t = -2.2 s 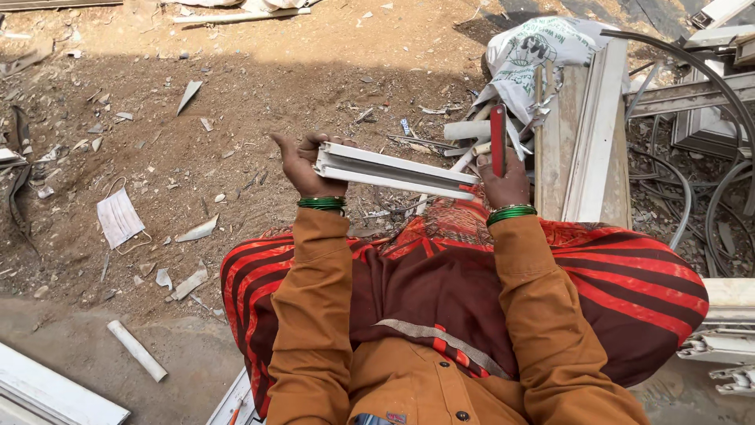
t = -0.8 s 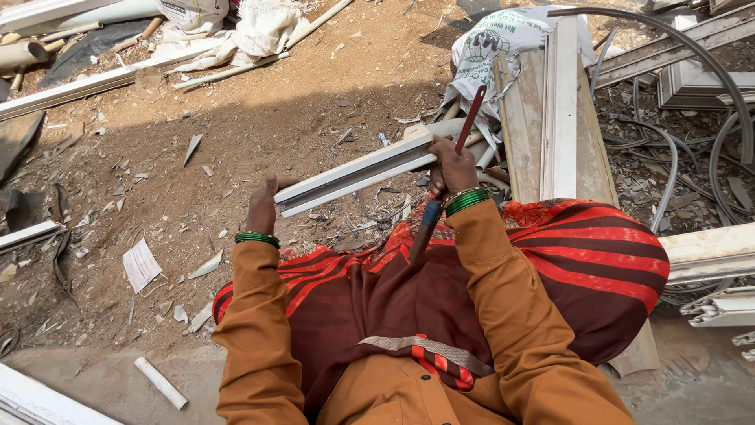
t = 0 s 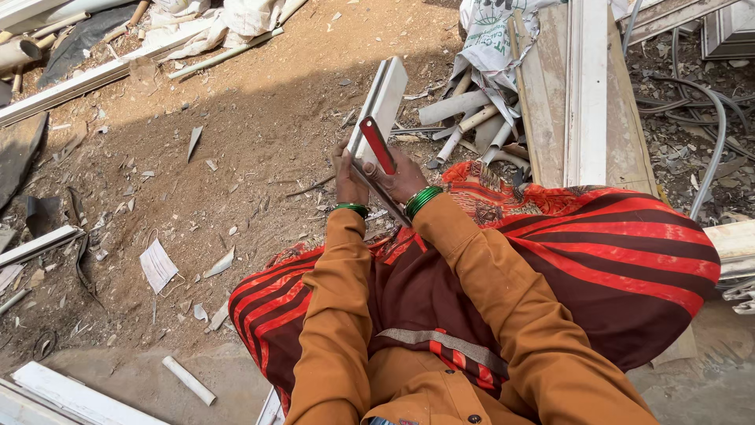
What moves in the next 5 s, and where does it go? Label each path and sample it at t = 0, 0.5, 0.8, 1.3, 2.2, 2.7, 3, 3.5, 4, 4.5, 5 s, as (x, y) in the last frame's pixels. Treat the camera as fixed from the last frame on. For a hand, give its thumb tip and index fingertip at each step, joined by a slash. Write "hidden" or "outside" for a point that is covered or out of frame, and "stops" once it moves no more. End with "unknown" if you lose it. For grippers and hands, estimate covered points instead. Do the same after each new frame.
white L-shaped PVC window frame corner: (375, 118) (340, 170) (349, 173) (358, 171) (359, 177) (336, 189) (337, 185) (350, 180) (354, 181) (340, 182) (322, 167)
red metal tool with blue-taped wooden handle: (387, 163) (364, 190) (405, 210) (405, 209) (412, 219) (406, 229) (393, 215) (411, 211) (419, 224) (401, 213) (395, 189)
left hand: (348, 150)/(345, 139) (319, 180)/(328, 167) (326, 175)/(337, 167) (329, 163)/(344, 161) (325, 156)/(344, 165) (307, 175)/(321, 168) (307, 171)/(321, 167) (324, 159)/(340, 161) (329, 163)/(344, 168) (310, 173)/(324, 167) (293, 155)/(309, 149)
right hand: (368, 168)/(378, 156) (367, 192)/(368, 184) (370, 200)/(365, 193) (374, 199)/(366, 192) (382, 214)/(367, 198) (371, 214)/(362, 197) (370, 208)/(359, 188) (370, 202)/(361, 194) (368, 210)/(362, 197) (368, 202)/(364, 190) (359, 175)/(365, 183)

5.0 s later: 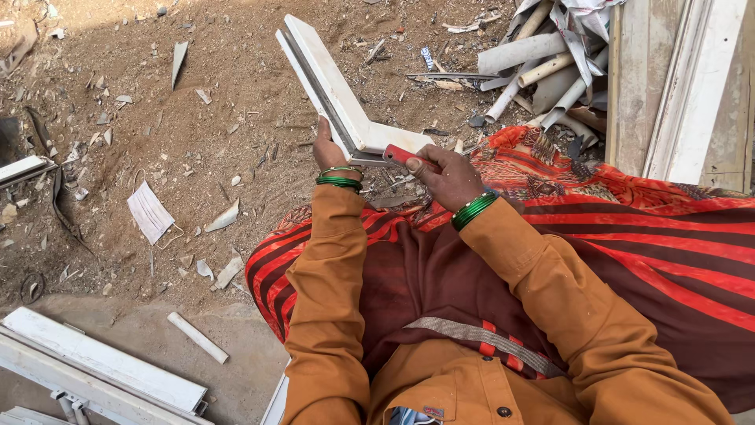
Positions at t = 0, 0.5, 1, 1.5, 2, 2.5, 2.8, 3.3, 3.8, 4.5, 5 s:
white L-shaped PVC window frame corner: (348, 118) (371, 128) (384, 126) (376, 126) (362, 133) (436, 29) outside (600, 157) stops
red metal tool with blue-taped wooden handle: (454, 182) (464, 188) (473, 185) (467, 203) (486, 182) (695, 263) outside outside outside (588, 171) (481, 232)
left hand: (319, 117)/(338, 108) (342, 123)/(359, 121) (356, 120)/(375, 124) (345, 126)/(365, 122) (341, 139)/(358, 131) (452, 83)/(427, 66) (726, 42)/outside (577, 125)/(588, 88) (484, 279)/(483, 253) (579, 377)/(582, 366) (535, 399)/(548, 377)
right hand: (410, 163)/(415, 169) (407, 171)/(397, 163) (407, 176)/(397, 170) (406, 179)/(397, 165) (429, 143)/(438, 141) (635, 204)/(648, 190) outside outside outside (477, 196)/(464, 162) (431, 265)/(428, 255)

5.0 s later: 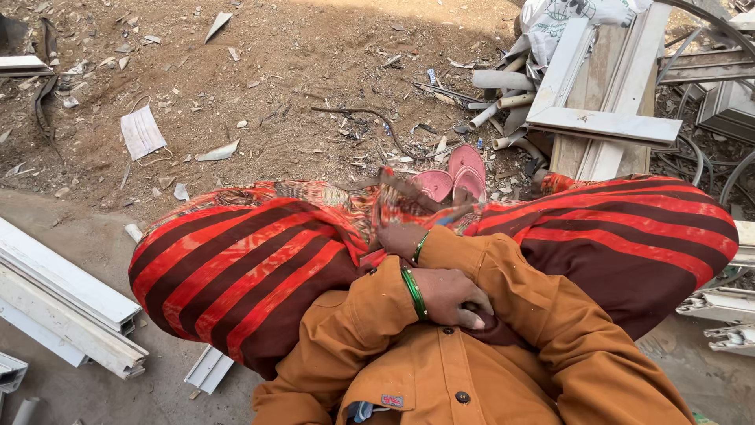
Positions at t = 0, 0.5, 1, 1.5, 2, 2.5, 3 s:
red metal tool with blue-taped wooden handle: (439, 221) (465, 248) (473, 230) (494, 240) (488, 231) (483, 223) (480, 210)
left hand: (480, 327)/(489, 316) (454, 273)/(457, 240) (334, 224)/(333, 166) (344, 133)/(355, 119) (337, 117)/(372, 118) (296, 112)/(332, 106) (282, 118)/(318, 116)
right hand: (392, 245)/(389, 237) (417, 247)/(414, 240) (413, 249)/(410, 241) (411, 252)/(408, 245) (425, 248)/(420, 241) (435, 241)/(429, 235) (437, 240)/(431, 231)

